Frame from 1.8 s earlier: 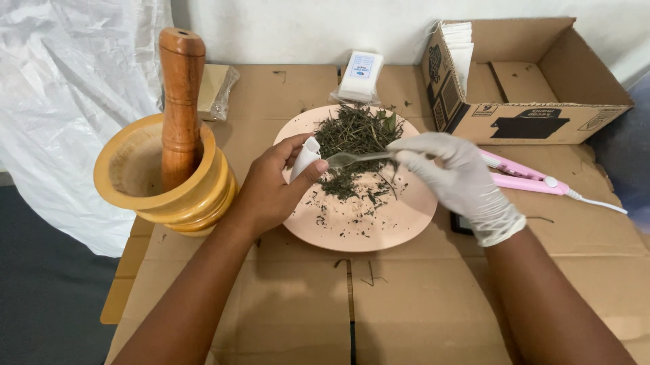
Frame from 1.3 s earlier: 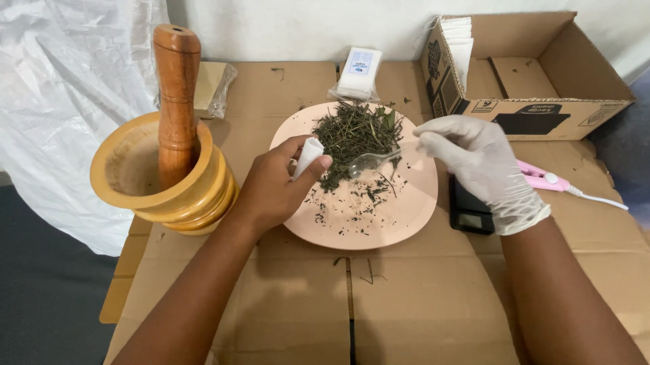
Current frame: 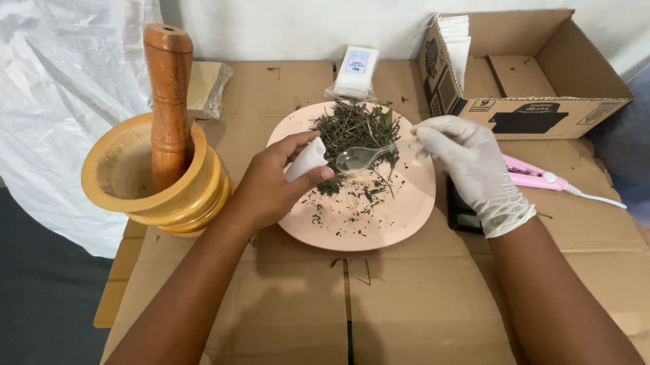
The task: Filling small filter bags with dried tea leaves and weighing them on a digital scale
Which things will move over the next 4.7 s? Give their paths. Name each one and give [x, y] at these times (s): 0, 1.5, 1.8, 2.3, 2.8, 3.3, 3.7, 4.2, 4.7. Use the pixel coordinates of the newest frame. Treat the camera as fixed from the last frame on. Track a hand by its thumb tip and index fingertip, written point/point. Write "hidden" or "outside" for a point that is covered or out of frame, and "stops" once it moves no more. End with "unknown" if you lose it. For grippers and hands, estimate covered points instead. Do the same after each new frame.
small white filter bag: [308, 160] [305, 157] [304, 158] [303, 159] [304, 156] [302, 157] [302, 157] [303, 158] [324, 164]
clear plastic spoon: [374, 153] [359, 174] [368, 156] [354, 167] [353, 167] [354, 167] [365, 154] [377, 149] [375, 161]
left hand: [329, 170]/[316, 133] [322, 173]/[307, 129] [322, 175]/[306, 131] [322, 174]/[305, 132] [321, 172]/[306, 130] [319, 171]/[303, 128] [321, 170]/[303, 130] [321, 171]/[306, 131] [340, 175]/[328, 146]
right hand: [415, 128]/[409, 127] [379, 164]/[377, 158] [397, 146]/[395, 141] [381, 159]/[378, 150] [373, 162]/[373, 153] [376, 161]/[370, 155] [392, 150]/[390, 141] [408, 141]/[402, 138] [399, 143]/[398, 143]

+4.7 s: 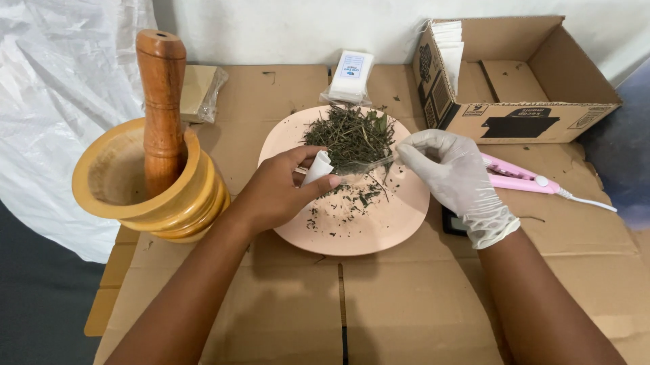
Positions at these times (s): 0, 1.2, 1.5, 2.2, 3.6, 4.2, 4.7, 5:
small white filter bag: [318, 168] [314, 163] [314, 165] [313, 176] [299, 161] stops
clear plastic spoon: [370, 165] [365, 160] [370, 156] [366, 157] [359, 157] [365, 156] [359, 148] [361, 154]
left hand: [334, 180]/[323, 150] [330, 179]/[322, 144] [330, 183]/[320, 143] [332, 191]/[328, 145] [318, 175]/[304, 136] [317, 188]/[303, 143] stops

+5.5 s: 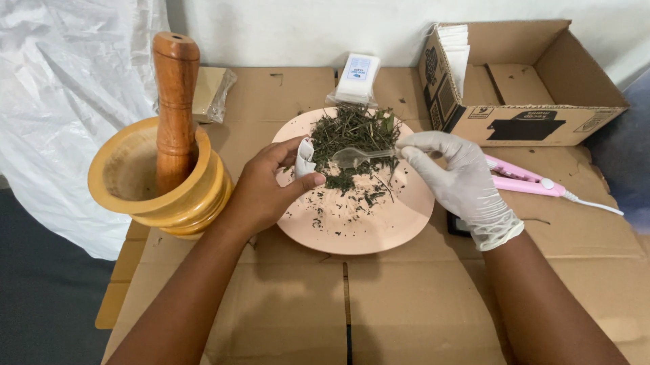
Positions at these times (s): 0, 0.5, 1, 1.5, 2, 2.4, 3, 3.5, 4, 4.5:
small white filter bag: [304, 158] [307, 162] [304, 160] [304, 159] [299, 155] [299, 153] [304, 158] [317, 165] [324, 163] [314, 166]
clear plastic spoon: [368, 155] [374, 161] [369, 162] [371, 169] [351, 169] [347, 182] [364, 164] [389, 157] [364, 166] [376, 157]
left hand: [321, 180]/[306, 137] [320, 181]/[309, 137] [319, 177]/[307, 134] [321, 177]/[309, 135] [321, 174]/[306, 133] [319, 171]/[301, 131] [323, 176]/[309, 138] [337, 176]/[324, 149] [345, 169]/[330, 149] [333, 183]/[317, 137]
right hand: [397, 152]/[393, 144] [406, 149]/[402, 148] [393, 155]/[392, 152] [390, 158]/[391, 155] [381, 168]/[375, 159] [369, 173]/[366, 167] [386, 159]/[387, 153] [414, 152]/[417, 151] [387, 161]/[386, 154] [411, 142]/[410, 138]

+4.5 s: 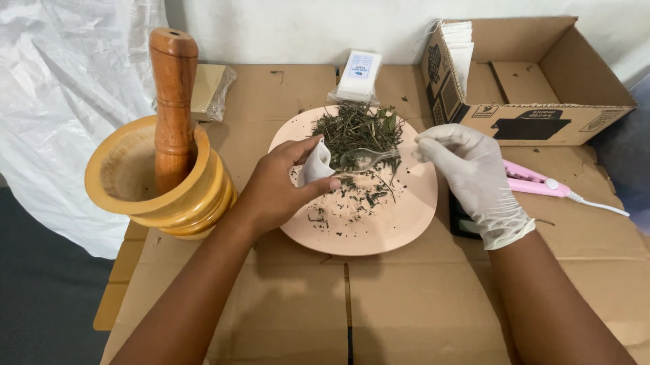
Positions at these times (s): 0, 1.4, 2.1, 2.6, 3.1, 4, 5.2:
small white filter bag: [316, 165] [320, 172] [322, 175] [330, 179] [311, 168] [304, 155] [309, 160]
clear plastic spoon: [379, 156] [361, 166] [356, 167] [356, 176] [364, 150] [349, 166] [368, 166]
left hand: [335, 183]/[319, 135] [339, 189]/[331, 141] [336, 190]/[333, 141] [339, 194]/[343, 142] [327, 177]/[320, 129] [327, 172]/[308, 129] [328, 177]/[311, 135]
right hand: [414, 141]/[413, 137] [392, 176]/[384, 168] [383, 174]/[380, 162] [373, 183]/[369, 169] [401, 161]/[396, 152] [368, 172]/[365, 162] [398, 161]/[391, 154]

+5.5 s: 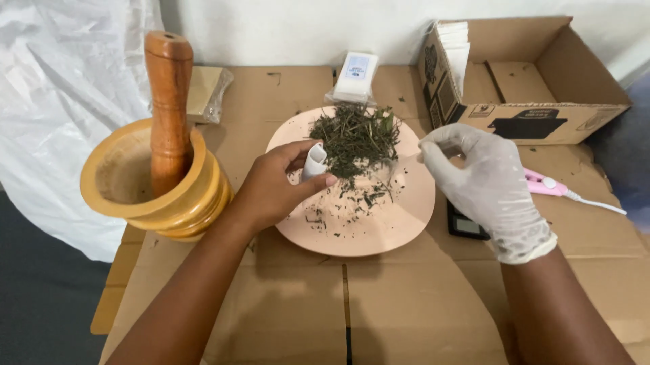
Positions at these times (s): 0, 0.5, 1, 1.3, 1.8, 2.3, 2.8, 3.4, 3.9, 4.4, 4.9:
small white filter bag: [315, 162] [326, 157] [326, 156] [319, 158] [319, 168] [322, 172] [316, 168] [296, 157] [304, 167] [305, 155] [309, 156]
clear plastic spoon: [391, 161] [378, 160] [371, 161] [375, 154] [376, 151] [367, 162] [364, 155] [359, 175] [345, 165] [352, 172] [373, 158]
left hand: [332, 181]/[317, 139] [341, 173]/[333, 143] [345, 173]/[333, 142] [338, 180]/[326, 138] [340, 187]/[333, 141] [337, 189]/[336, 145] [337, 184]/[333, 143] [317, 157]/[309, 125] [306, 189]/[303, 124] [317, 181]/[302, 128] [321, 177]/[308, 134]
right hand: [424, 147]/[417, 150] [405, 148]/[402, 145] [397, 149]/[393, 146] [411, 137]/[404, 136] [422, 132]/[414, 128] [396, 159]/[389, 153] [397, 162]/[392, 160] [387, 167]/[382, 164] [367, 169]/[363, 164] [374, 164]/[367, 163] [399, 151]/[392, 151]

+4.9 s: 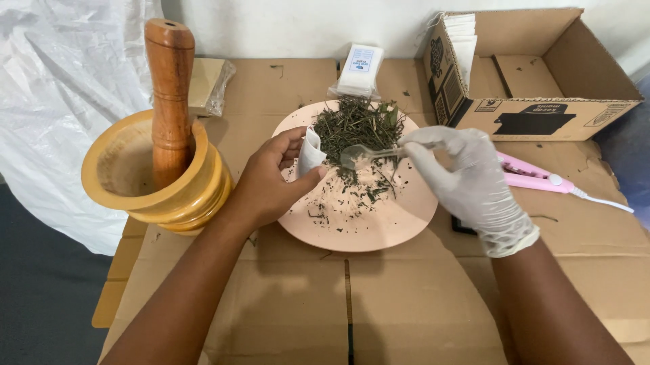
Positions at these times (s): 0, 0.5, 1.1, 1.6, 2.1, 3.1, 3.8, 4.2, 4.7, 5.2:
small white filter bag: [310, 152] [308, 152] [308, 152] [309, 152] [310, 150] [332, 151] [321, 159] [324, 162] [328, 162] [301, 144]
clear plastic spoon: [375, 154] [373, 141] [362, 147] [372, 150] [366, 154] [374, 161] [383, 137] [373, 147] [361, 149] [374, 135]
left hand: [322, 174]/[309, 131] [318, 171]/[306, 132] [317, 172]/[304, 131] [319, 171]/[306, 131] [320, 171]/[307, 132] [341, 164]/[331, 134] [333, 177]/[326, 130] [335, 177]/[332, 135] [345, 176]/[327, 127] [320, 145]/[293, 114]
right hand: [401, 147]/[394, 147] [406, 147]/[398, 138] [399, 156]/[386, 146] [404, 154]/[394, 144] [399, 153]/[393, 146] [403, 147]/[401, 145] [436, 121]/[427, 116] [408, 141]/[405, 130] [395, 159]/[392, 152] [419, 138]/[413, 132]

